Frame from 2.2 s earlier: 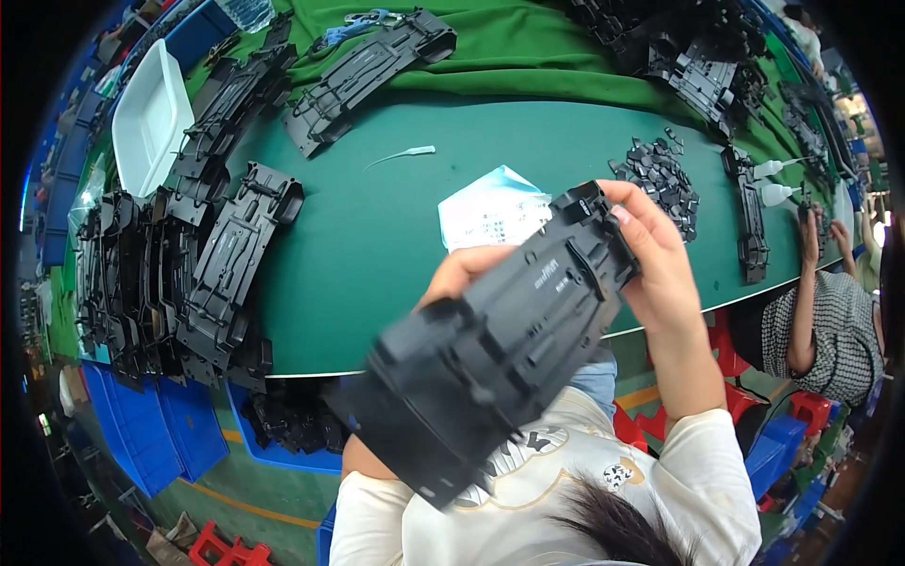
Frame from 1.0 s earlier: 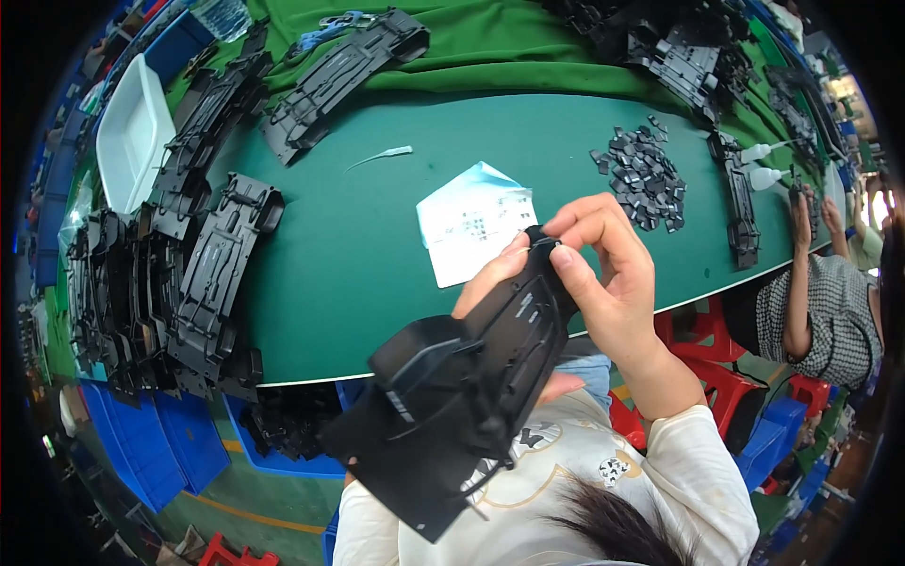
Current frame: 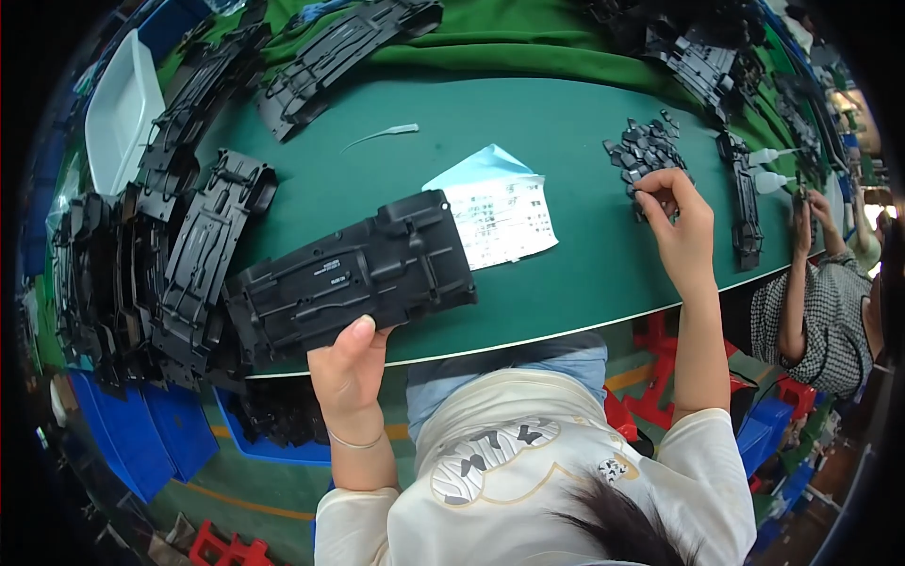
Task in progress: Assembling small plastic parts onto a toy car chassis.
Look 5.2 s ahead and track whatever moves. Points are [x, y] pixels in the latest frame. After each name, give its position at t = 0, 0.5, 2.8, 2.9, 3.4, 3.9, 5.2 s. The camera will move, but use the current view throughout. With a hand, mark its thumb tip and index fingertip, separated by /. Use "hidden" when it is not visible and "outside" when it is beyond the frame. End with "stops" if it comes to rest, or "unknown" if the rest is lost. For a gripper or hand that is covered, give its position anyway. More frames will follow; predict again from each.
black toy car chassis: [353, 280] [347, 284] [418, 293] [420, 295] [418, 298] [431, 307] [423, 311]
small black plastic part: [635, 191] [515, 215] [532, 265] [531, 266] [523, 262] [522, 270] [518, 273]
left hand: [366, 333]/[345, 268] [384, 331]/[362, 267] [503, 301]/[491, 282] [508, 303]/[495, 284] [509, 303]/[495, 288] [516, 306]/[496, 271] [486, 299]/[479, 271]
right hand: [642, 199]/[648, 190] [535, 219]/[529, 207] [546, 282]/[548, 260] [545, 280]/[548, 260] [541, 273]/[542, 257] [542, 281]/[541, 262] [536, 279]/[542, 268]

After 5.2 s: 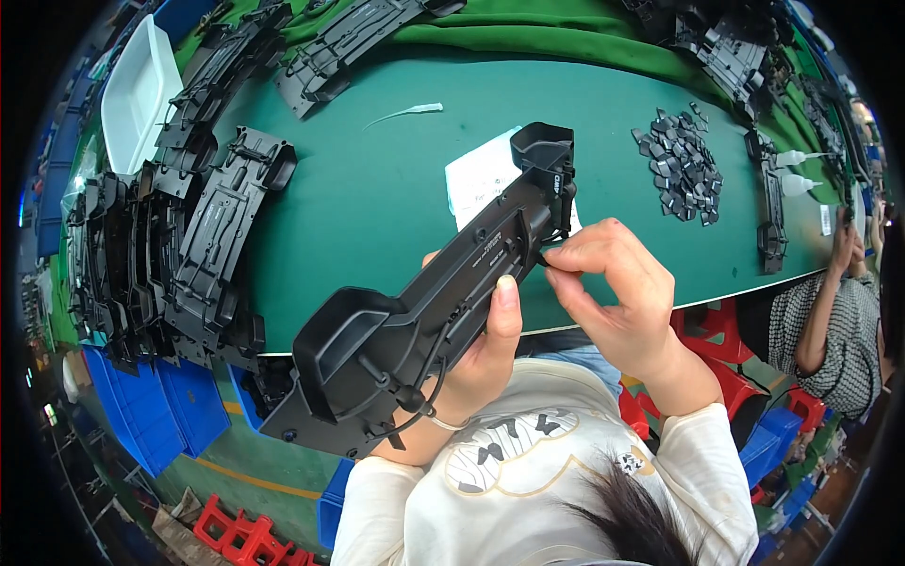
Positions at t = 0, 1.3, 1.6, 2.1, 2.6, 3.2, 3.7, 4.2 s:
black toy car chassis: [441, 294] [457, 296] [461, 298] [423, 247] [472, 165] outside outside outside
left hand: [507, 284]/[501, 255] [529, 281]/[515, 245] [534, 282]/[518, 242] [497, 247]/[491, 229] [540, 286]/[520, 250] [474, 300]/[466, 298] [435, 298]/[438, 296] [442, 291]/[441, 293]
right hand: [560, 266]/[567, 256] [562, 259]/[584, 263] [561, 258]/[584, 265] [594, 194]/[573, 187] [639, 166]/[629, 163] outside outside [779, 123]/[777, 124]

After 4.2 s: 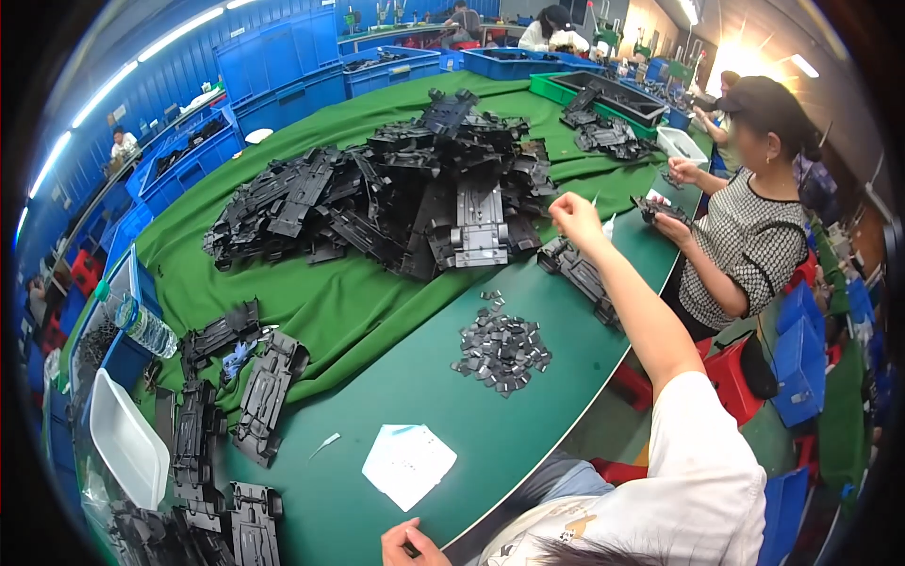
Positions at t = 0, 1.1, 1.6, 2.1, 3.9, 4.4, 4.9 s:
black toy car chassis: [583, 280] [603, 277] [465, 434] [466, 458] hidden hidden hidden
left hand: [408, 528]/[409, 529] [404, 534]/[403, 538] [516, 481]/[473, 435] [479, 482]/[478, 459] unknown
right hand: [551, 211]/[552, 211] [607, 314]/[624, 273] [518, 470]/[499, 401] [545, 321]/[536, 310] [583, 313]/[583, 307] [566, 333]/[564, 323] [558, 334]/[557, 319]

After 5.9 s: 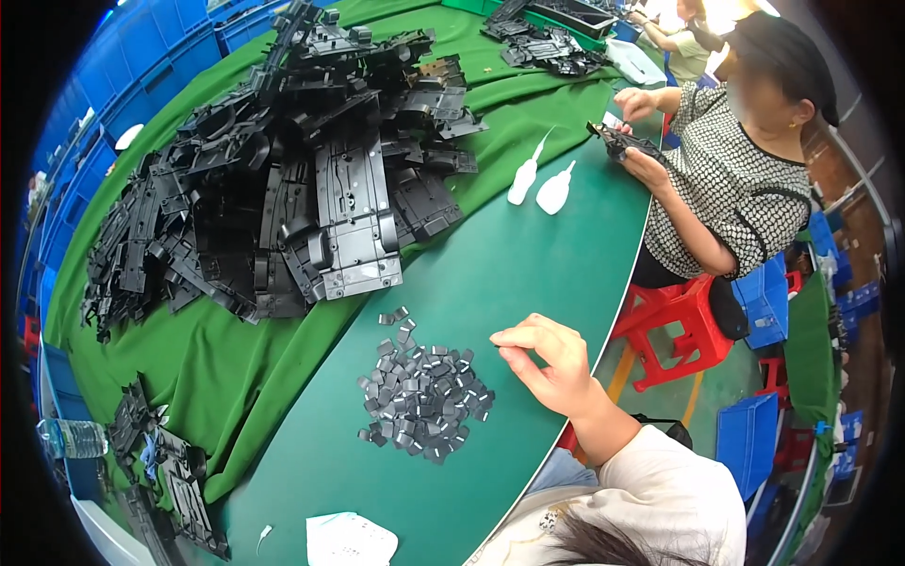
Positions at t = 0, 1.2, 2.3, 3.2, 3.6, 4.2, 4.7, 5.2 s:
black toy car chassis: hidden hidden [326, 565] outside outside [151, 532] stops
black toy car chassis: [198, 272] [198, 272] [198, 272] [198, 272] [198, 272] [198, 272] [194, 269] outside
small black plastic part: hidden hidden [390, 514] [392, 531] [455, 487] [513, 440] [519, 407] [484, 474]
left hand: outside outside outside outside outside [136, 482]/[141, 470] [210, 268]/[211, 264] outside
right hand: [503, 349]/[501, 338] [511, 335]/[501, 328] [390, 518]/[392, 508] [398, 533]/[396, 525] [457, 494]/[457, 482] [515, 441]/[518, 434] [525, 407]/[528, 403] [485, 469]/[478, 461]

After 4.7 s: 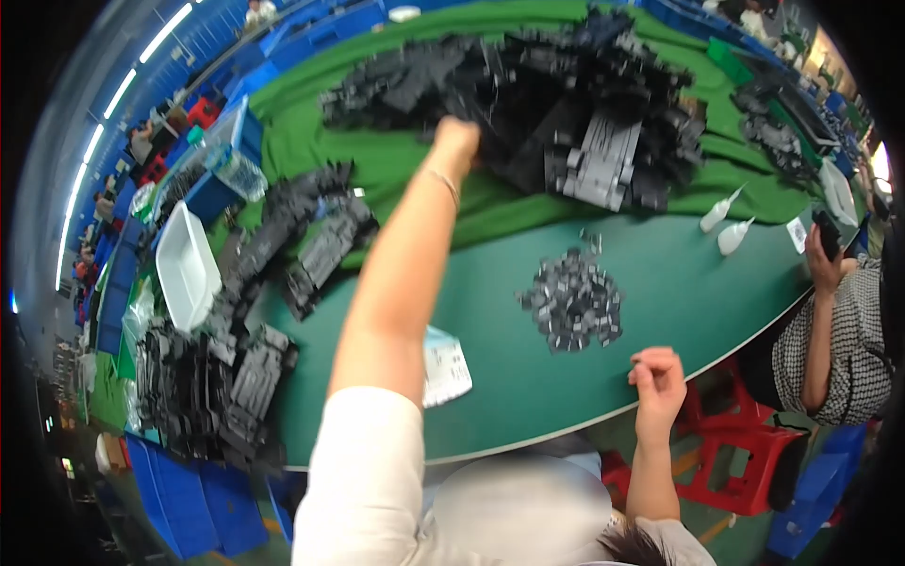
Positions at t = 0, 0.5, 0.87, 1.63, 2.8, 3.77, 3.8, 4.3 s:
black toy car chassis: [474, 116] [338, 340] [354, 396] hidden [265, 434] [335, 454] [339, 456] [442, 432]
small black plastic part: [635, 362] [577, 389] [488, 384] [459, 354] [512, 398] [462, 374] [463, 367] [525, 283]
left hand: [481, 126]/[481, 125] [336, 370]/[332, 327] [369, 432]/[362, 394] unknown
right hand: [638, 366]/[644, 363] [582, 384]/[583, 374] [496, 386]/[491, 373] [476, 360]/[464, 353] [517, 400]/[518, 390] [473, 381]/[459, 378] [476, 372]/[462, 370] [531, 293]/[529, 294]

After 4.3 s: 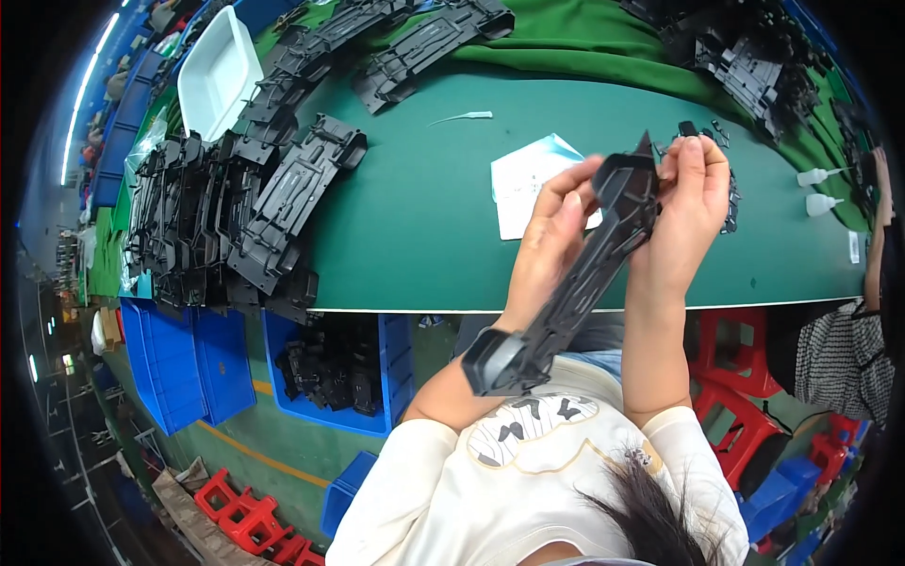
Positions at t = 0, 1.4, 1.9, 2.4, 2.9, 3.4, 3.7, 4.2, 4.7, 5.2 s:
black toy car chassis: [573, 276] [638, 252] [634, 255] [629, 248] [558, 217] [515, 205] [512, 200] stops
small black plastic part: [687, 130] [750, 214] [745, 226] [627, 283] [641, 295] [610, 275] stops
left hand: [576, 196]/[598, 164] [509, 261]/[603, 266] [514, 254]/[602, 263] [530, 259]/[612, 256] [565, 347]/[585, 212] [577, 350]/[580, 210] [576, 351]/[589, 219] [577, 352]/[588, 223] [578, 358]/[589, 222] [580, 362]/[591, 225]
right hand: [693, 142]/[686, 144] [760, 228]/[756, 222] [749, 236]/[755, 233] [637, 290]/[651, 272] [638, 309]/[656, 286] [617, 285]/[627, 272] [615, 281]/[626, 268] stops

